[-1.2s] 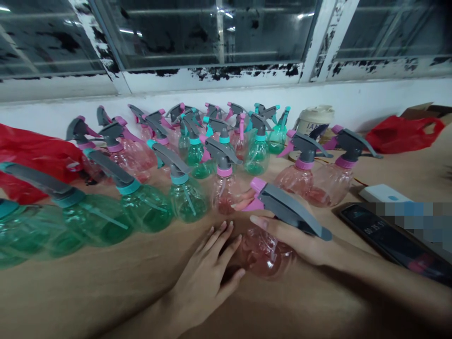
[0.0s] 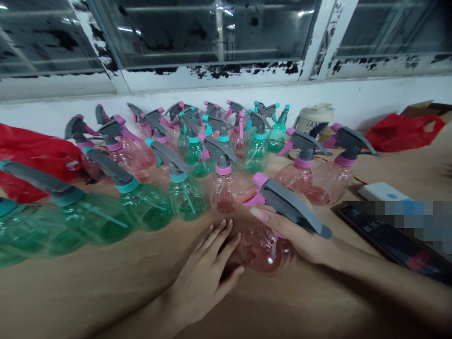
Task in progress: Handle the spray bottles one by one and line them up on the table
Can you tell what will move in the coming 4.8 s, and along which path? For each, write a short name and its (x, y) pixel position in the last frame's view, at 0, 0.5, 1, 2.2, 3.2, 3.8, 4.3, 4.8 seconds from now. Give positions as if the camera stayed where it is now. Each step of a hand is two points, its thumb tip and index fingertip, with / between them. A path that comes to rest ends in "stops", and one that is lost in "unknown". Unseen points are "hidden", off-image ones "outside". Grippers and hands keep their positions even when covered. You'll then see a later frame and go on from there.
pink spray bottle with grey trigger head: (272, 233) (271, 233) (274, 238) (272, 234) (271, 239) (269, 233) (276, 239) (272, 242)
right hand: (252, 213)/(244, 202) (251, 217)/(239, 200) (253, 214)/(253, 219) (250, 216)/(244, 201) (250, 222)/(242, 206) (251, 217)/(242, 205) (257, 210)/(255, 221) (249, 246)/(238, 211)

